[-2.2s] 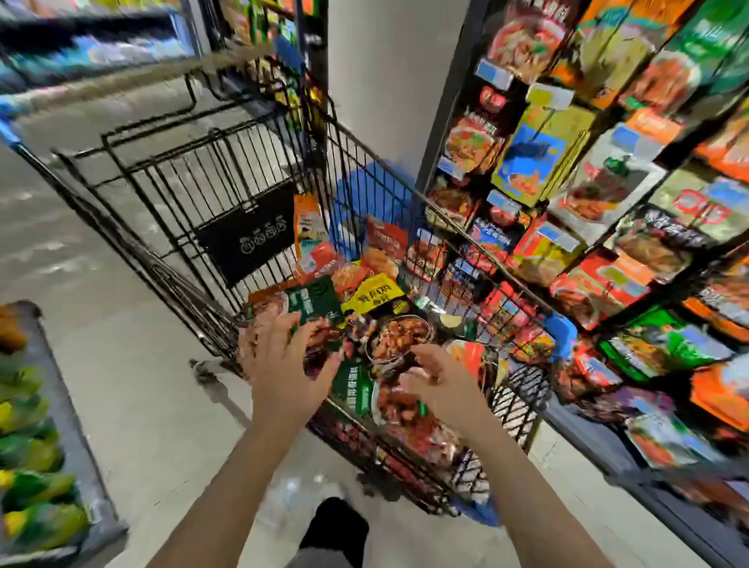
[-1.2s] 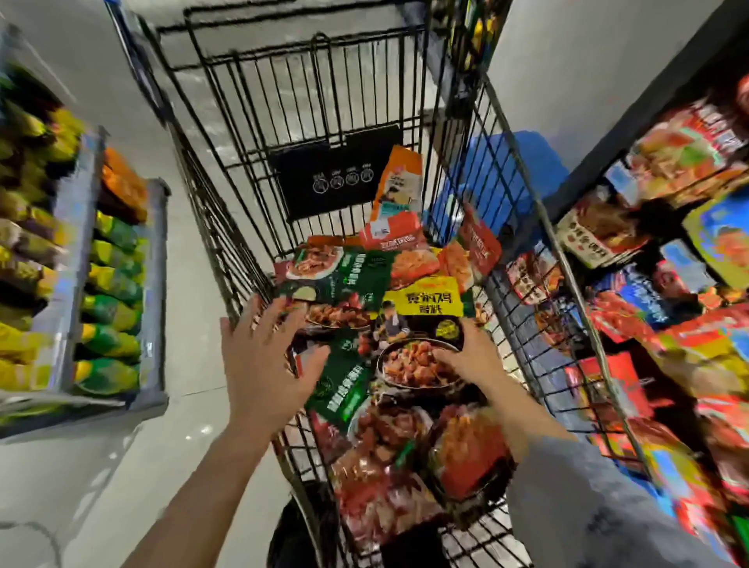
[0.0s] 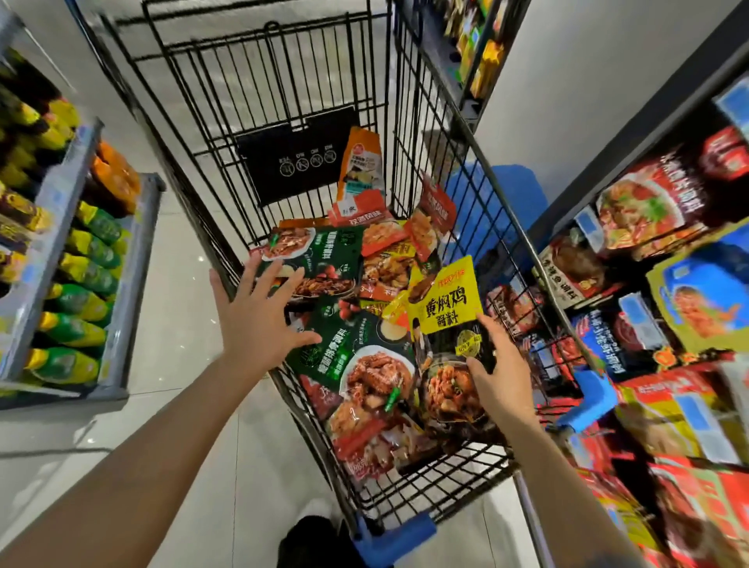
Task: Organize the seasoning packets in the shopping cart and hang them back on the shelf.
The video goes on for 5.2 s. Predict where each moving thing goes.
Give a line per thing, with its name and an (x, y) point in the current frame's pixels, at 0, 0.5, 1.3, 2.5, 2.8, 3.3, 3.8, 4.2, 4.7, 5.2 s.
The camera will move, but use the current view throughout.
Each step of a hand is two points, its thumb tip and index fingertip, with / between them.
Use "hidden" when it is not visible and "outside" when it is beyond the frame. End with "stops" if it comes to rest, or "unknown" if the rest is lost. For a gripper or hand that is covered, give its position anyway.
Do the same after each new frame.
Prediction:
yellow and black sauce packet: (451, 349) (434, 328) (444, 260) (454, 281) (467, 295) (465, 294) (465, 296) (460, 296) (453, 298) (466, 301)
dark green seasoning packet: (310, 254) (310, 254) (310, 254) (310, 254) (310, 254) (335, 290) (337, 253) (363, 386) (366, 401) (383, 407)
dark green seasoning packet: (357, 363) (357, 363) (357, 363) (388, 366) (389, 381) (389, 381) (389, 381) hidden hidden hidden
left hand: (324, 336)/(299, 271) (314, 328)/(290, 266) (322, 315)/(310, 298) (406, 331)/(381, 308) (398, 356)/(407, 313) (387, 314)/(402, 279) (334, 251)/(330, 246) (326, 350)/(316, 340) (355, 337)/(329, 319) (355, 340)/(351, 333)
right hand: (471, 357)/(479, 313) (451, 336)/(458, 291) (457, 252)/(440, 220) (471, 286)/(459, 252) (486, 298)/(476, 264) (487, 300)/(477, 266) (484, 300)/(473, 266) (480, 298)/(466, 264) (469, 297)/(455, 261) (446, 259)/(422, 220)

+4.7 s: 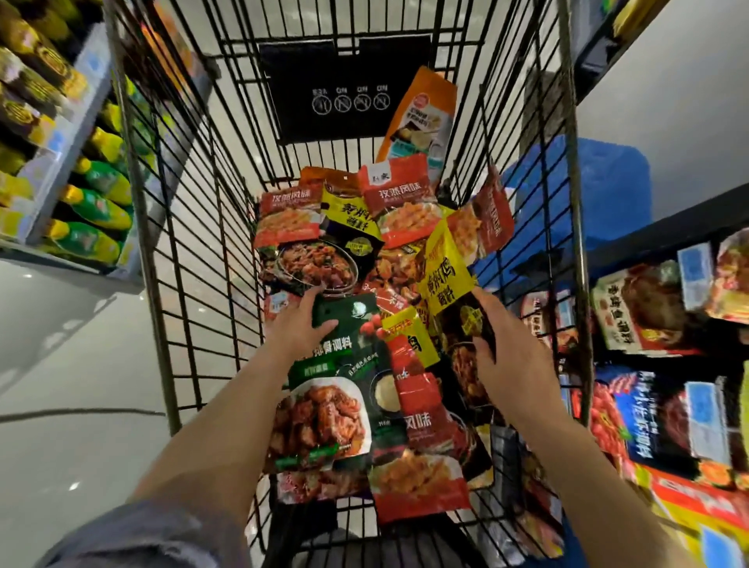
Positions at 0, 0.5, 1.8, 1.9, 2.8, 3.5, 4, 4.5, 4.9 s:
yellow and black sauce packet: (458, 322) (473, 330) (430, 398) (429, 396) (454, 329) (471, 391) (433, 404) stops
dark green seasoning packet: (336, 384) (341, 409) (320, 475) (323, 460) (320, 488) (308, 554) (306, 463) (309, 435) (312, 433)
red cumin seasoning packet: hidden hidden hidden hidden (366, 353) (366, 353) (401, 304) (376, 304) (324, 258)
red cumin seasoning packet: hidden hidden hidden hidden (361, 291) (361, 291) (381, 265) (362, 279) (320, 181)
left hand: (336, 320)/(317, 289) (328, 329)/(330, 317) (290, 421)/(308, 390) (289, 430)/(305, 388) (296, 408)/(320, 386) (285, 444)/(319, 420) (298, 420)/(313, 390) (294, 404)/(310, 371) (292, 404)/(308, 371)
right hand: (475, 333)/(475, 281) (466, 272)/(452, 210) (403, 315)/(400, 295) (403, 315)/(391, 289) (506, 240)/(497, 234) (535, 344)/(532, 350) (392, 286)/(395, 233) (390, 279)/(391, 268) (393, 219)/(383, 198)

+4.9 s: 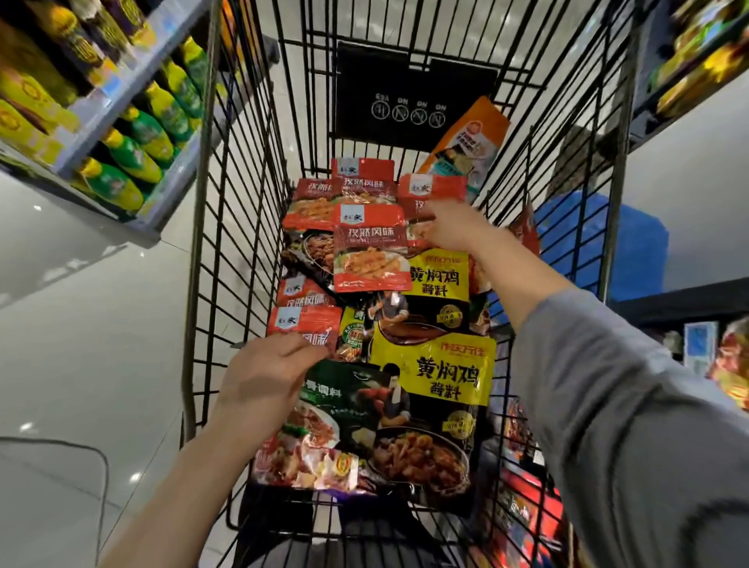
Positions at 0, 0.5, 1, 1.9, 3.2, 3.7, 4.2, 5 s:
yellow and black sauce packet: (426, 416) (426, 416) (426, 416) (418, 422) outside hidden hidden hidden
yellow and black sauce packet: (427, 293) (428, 295) (461, 268) hidden hidden hidden hidden hidden
dark green seasoning packet: (331, 408) (332, 408) (339, 417) (310, 440) outside hidden hidden hidden
left hand: (295, 383)/(320, 355) (301, 390)/(322, 358) (304, 384)/(330, 363) (283, 420)/(312, 398) outside unknown
right hand: (426, 231)/(420, 210) (442, 267)/(439, 237) (509, 217)/(505, 218) (456, 341)/(433, 328) outside unknown

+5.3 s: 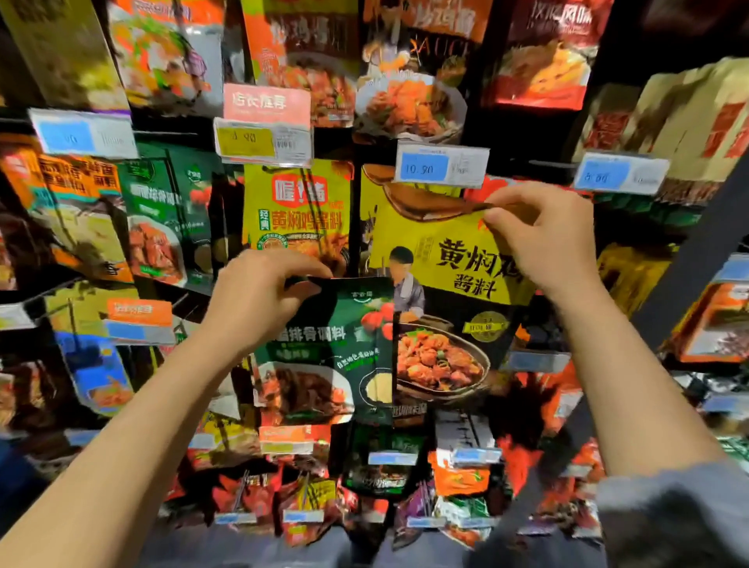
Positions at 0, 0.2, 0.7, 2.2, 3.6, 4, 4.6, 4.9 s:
yellow and black sauce packet: (445, 299) (425, 301) (415, 284) (411, 264) (412, 233) (408, 241) stops
dark green seasoning packet: (324, 351) (326, 348) (338, 333) (363, 334) (305, 359) (324, 332) (138, 318) (34, 315)
left hand: (316, 286)/(328, 272) (325, 270)/(336, 258) (341, 248)/(345, 235) (350, 250)/(349, 231) (277, 290)/(272, 276) (282, 277)/(288, 254) (52, 278)/(30, 251) outside
right hand: (490, 205)/(484, 197) (466, 218)/(462, 210) (453, 202)/(451, 185) (437, 177)/(435, 166) (382, 279)/(389, 235) (323, 264)/(310, 250) (146, 230)/(131, 213) (102, 232)/(70, 206)

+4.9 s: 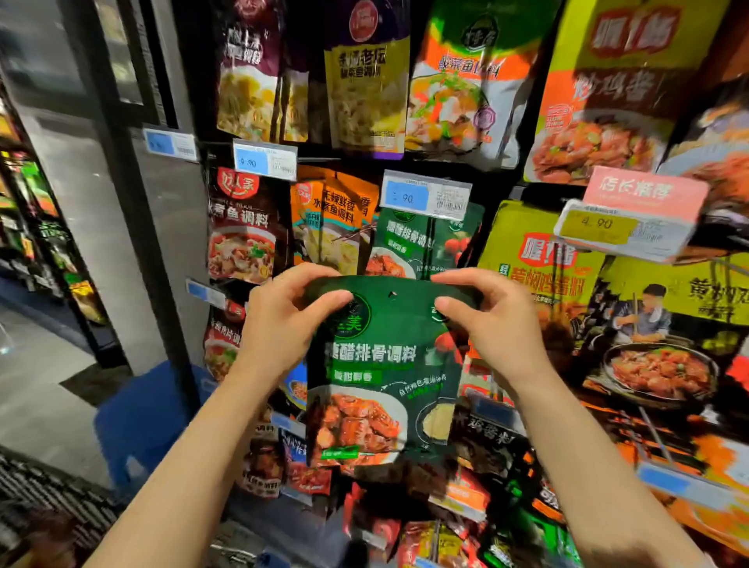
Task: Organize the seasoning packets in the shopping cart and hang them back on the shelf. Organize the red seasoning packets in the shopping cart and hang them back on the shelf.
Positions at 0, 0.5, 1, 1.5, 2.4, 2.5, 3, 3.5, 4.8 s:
dark green seasoning packet: (384, 372) (369, 348) (397, 295) (395, 279) (400, 279) (405, 272) (422, 257) hidden hidden
black wire shopping cart: (58, 521) (58, 521) (58, 521) (58, 521) (58, 521) (58, 521) (58, 521) (58, 521) outside
left hand: (349, 292)/(344, 279) (349, 263)/(341, 264) (381, 215)/(369, 225) (378, 196)/(373, 196) (341, 294)/(322, 272) (320, 315)/(303, 292) (301, 391)/(295, 369) outside outside
right hand: (436, 299)/(433, 278) (426, 283)/(420, 262) (446, 241)/(456, 228) (447, 221)/(449, 206) (368, 312)/(369, 270) (373, 304)/(378, 263) (383, 297)/(381, 264) (127, 544)/(117, 526) outside

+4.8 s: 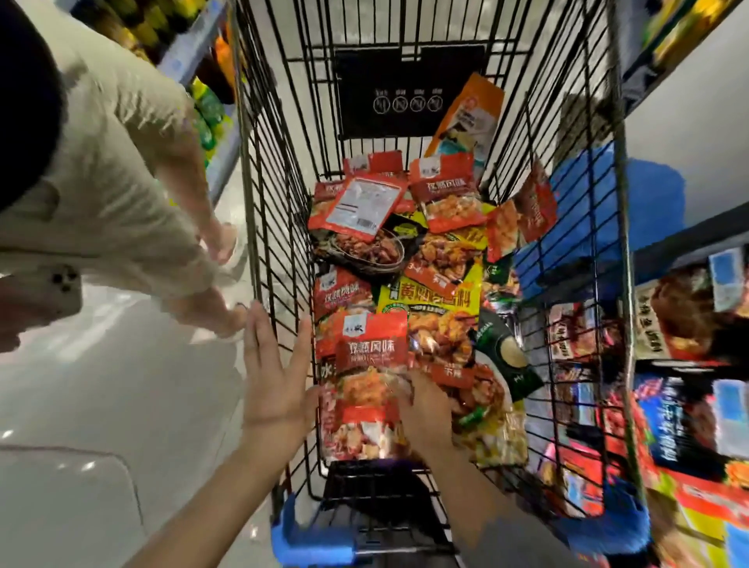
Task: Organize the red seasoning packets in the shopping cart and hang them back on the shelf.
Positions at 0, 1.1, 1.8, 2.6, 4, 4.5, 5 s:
red cumin seasoning packet: (364, 205) (364, 205) (364, 205) (364, 205) (364, 205) (364, 205) (378, 259)
red cumin seasoning packet: (371, 369) (334, 414) (405, 448) (437, 448) (370, 452) (352, 427) (347, 415)
red cumin seasoning packet: (342, 299) (342, 299) (424, 410) (467, 416) (499, 359) (440, 384) (423, 379)
black wire shopping cart: (421, 263) (434, 337) (431, 326) (427, 311) stops
left hand: (332, 364)/(306, 313) (321, 461)/(308, 410) (309, 459)/(303, 412) (310, 460)/(295, 411) (314, 445)/(322, 432) (318, 426)/(314, 427) (323, 428)/(320, 426)
right hand: (398, 379)/(398, 376) (355, 397)/(355, 388) (450, 445)/(462, 426) (478, 409)/(479, 401) (533, 332)/(512, 322) (464, 330)/(457, 308) (388, 281)/(366, 269)

